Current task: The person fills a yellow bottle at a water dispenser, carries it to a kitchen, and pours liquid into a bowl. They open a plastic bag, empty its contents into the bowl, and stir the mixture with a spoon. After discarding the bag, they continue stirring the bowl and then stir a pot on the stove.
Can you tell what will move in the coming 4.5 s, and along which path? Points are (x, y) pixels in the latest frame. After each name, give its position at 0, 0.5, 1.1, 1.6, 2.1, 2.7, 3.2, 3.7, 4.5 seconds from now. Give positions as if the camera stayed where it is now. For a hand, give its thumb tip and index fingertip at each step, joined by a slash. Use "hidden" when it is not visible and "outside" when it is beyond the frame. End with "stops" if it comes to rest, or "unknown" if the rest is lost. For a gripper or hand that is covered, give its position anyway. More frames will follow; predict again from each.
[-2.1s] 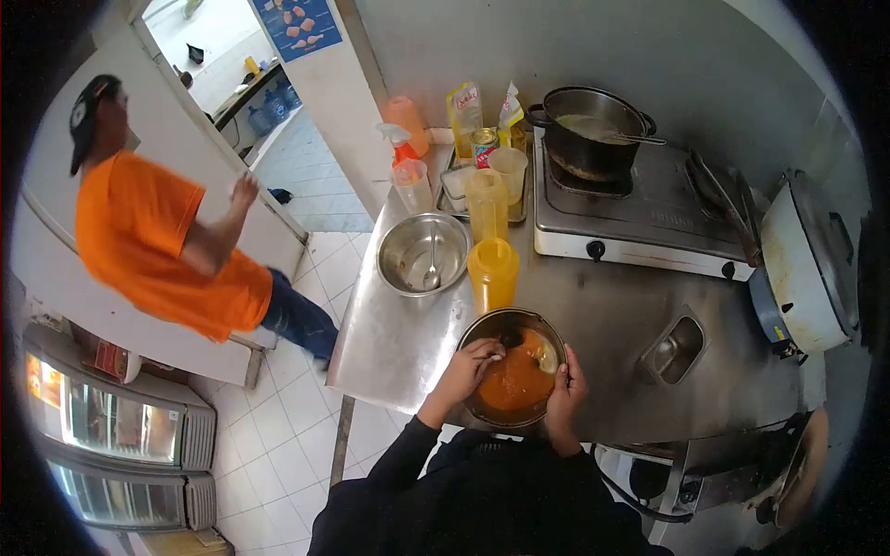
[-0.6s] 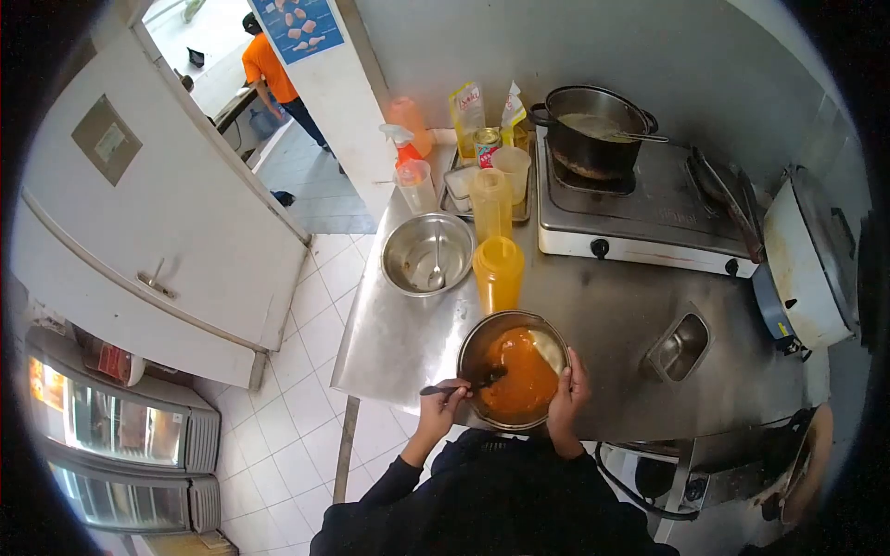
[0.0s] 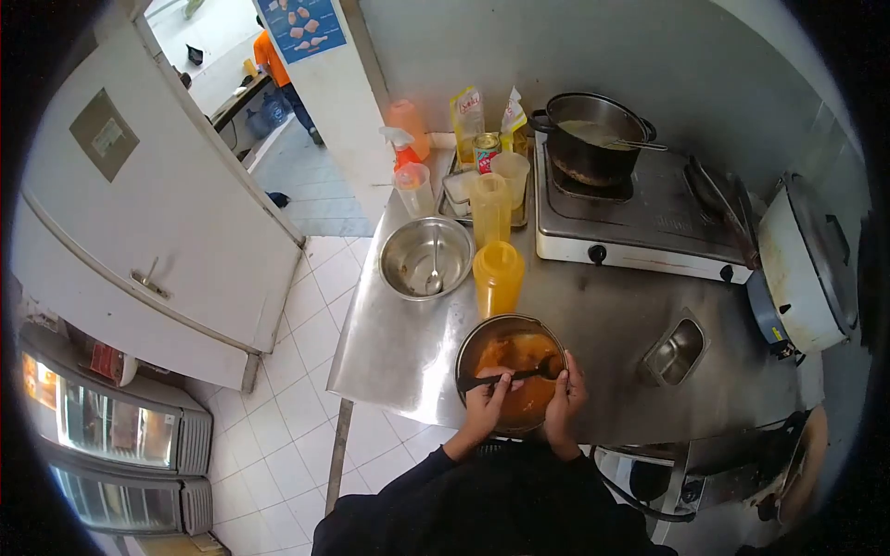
black spoon: (510, 375) (469, 392) (530, 366) (462, 376) (489, 393) (466, 362) (471, 393) (499, 365) (490, 349)
left hand: (505, 373)/(510, 369) (467, 392)/(469, 391) (508, 395)/(523, 382) (459, 380)/(463, 377) (486, 387)/(490, 385) (468, 359)/(472, 355) (468, 389)/(470, 387) (493, 389)/(506, 372) (490, 347)/(490, 342)

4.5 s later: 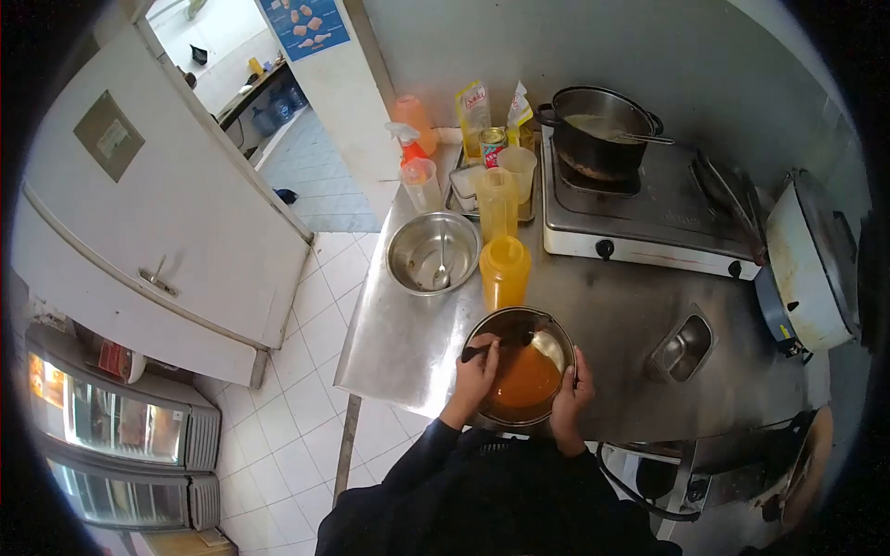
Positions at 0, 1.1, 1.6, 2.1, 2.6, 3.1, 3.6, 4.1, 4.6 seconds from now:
steel sauce bowl: (519, 366) (541, 356) (539, 355) (538, 350) (543, 354) (544, 359) stops
black spoon: (496, 345) (526, 352) (515, 341) (496, 370) (559, 368) (508, 346) (528, 377) (516, 345) (507, 386)
left hand: (497, 343)/(496, 338) (522, 358)/(527, 352) (522, 342)/(520, 334) (502, 363)/(500, 367) (568, 365)/(567, 358) (507, 336)/(502, 341) (525, 364)/(525, 371) (517, 340)/(521, 342) (507, 374)/(511, 379)
right hand: (572, 363)/(576, 345) (590, 336)/(589, 319) (582, 333)/(585, 316) (583, 320)/(580, 302) (579, 316)/(568, 298) (577, 320)/(566, 299) (574, 320)/(562, 299) (576, 322)/(566, 303) (580, 327)/(573, 308)

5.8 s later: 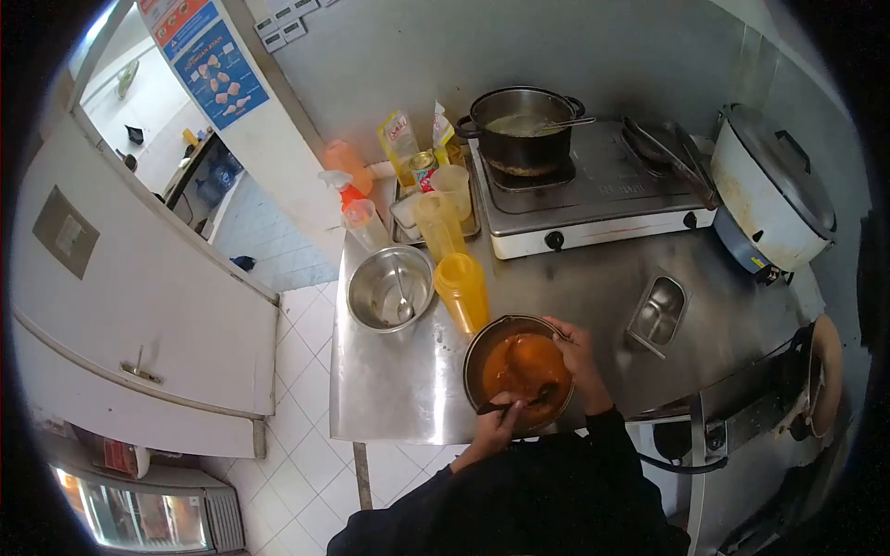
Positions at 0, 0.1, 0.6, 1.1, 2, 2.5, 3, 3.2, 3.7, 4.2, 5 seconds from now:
steel sauce bowl: (519, 373) (519, 373) (518, 373) (516, 372) (518, 383) (519, 386) (524, 386) (534, 383) (550, 375) (538, 353) (536, 353)
black spoon: (516, 402) (528, 388) (495, 391) (526, 369) (514, 380) (466, 404) (506, 399) (510, 384) (494, 387) (547, 367) (544, 350)
left hand: (519, 398)/(523, 399) (530, 386)/(532, 384) (499, 417)/(505, 405) (528, 374)/(531, 368) (510, 381)/(517, 380) (462, 401)/(468, 401) (496, 391)/(504, 392) (496, 379)/(506, 378) (488, 388)/(495, 384) (544, 383)/(552, 375) (551, 343)/(540, 335)
right hand: (553, 331)/(546, 313) (555, 333)/(548, 316) (556, 333)/(550, 317) (553, 332)/(547, 318) (560, 352)/(555, 337) (571, 374)/(571, 357) (573, 395)/(583, 377) (584, 394)/(595, 376) (600, 392)/(610, 376) (602, 345)/(603, 332) (629, 298)/(617, 295)

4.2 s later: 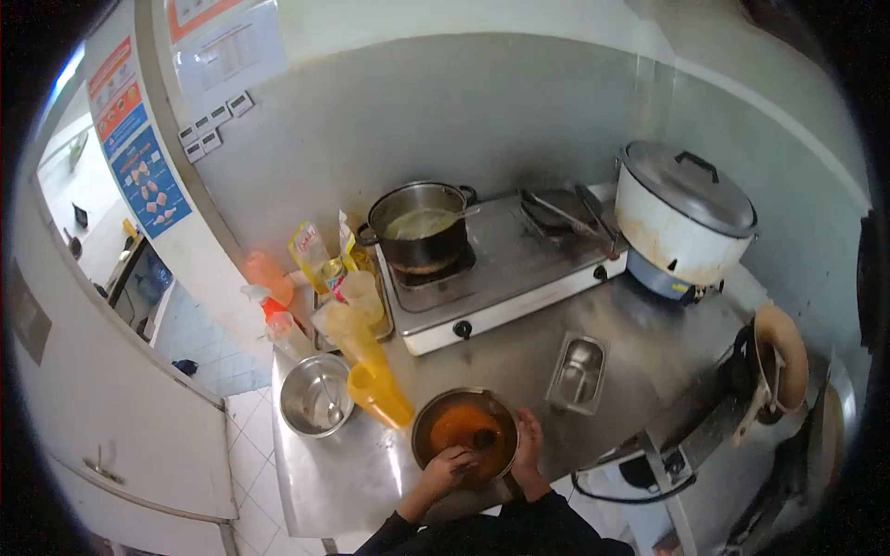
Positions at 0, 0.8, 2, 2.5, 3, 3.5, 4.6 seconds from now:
black two-handled pot with strainer: (419, 227) (419, 227) (418, 228) (444, 248) (567, 272) (689, 309) (672, 323)
left hand: (469, 465)/(476, 456) (469, 428)/(457, 423) (365, 230)/(364, 235) (382, 270)/(383, 269) (490, 273)/(489, 266) (629, 278)/(627, 277) (496, 340)/(487, 318)
right hand: (523, 418)/(523, 406) (540, 370)/(529, 369) (461, 188)/(471, 189) (493, 210)/(495, 208) (633, 248)/(634, 239) (746, 313)/(748, 305) (711, 339)/(722, 339)

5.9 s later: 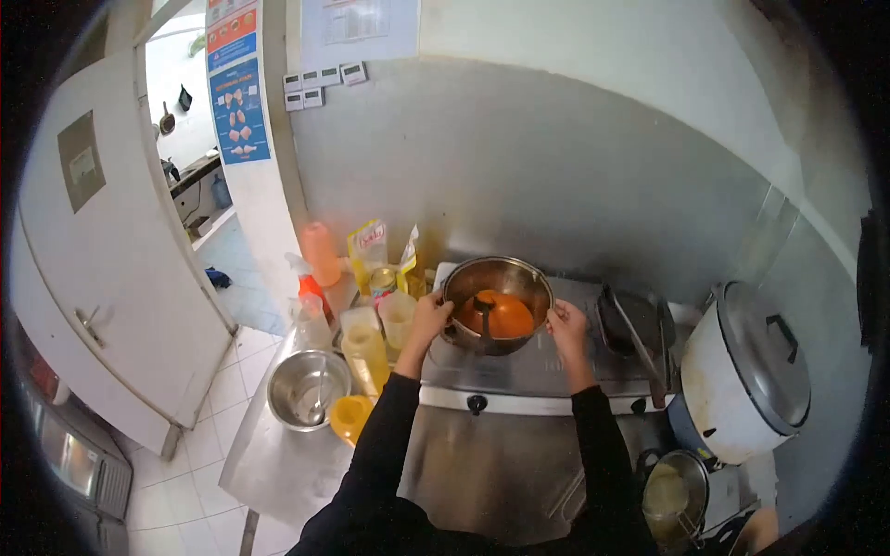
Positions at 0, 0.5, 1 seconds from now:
steel sauce bowl: (496, 304) (488, 283) (490, 280)
black spoon: (485, 324) (485, 324) (481, 286)
left hand: (450, 299)/(449, 294) (451, 275)/(444, 274) (492, 278)/(489, 273)
right hand: (549, 306)/(550, 295) (532, 282)/(532, 278) (521, 366)/(519, 358)

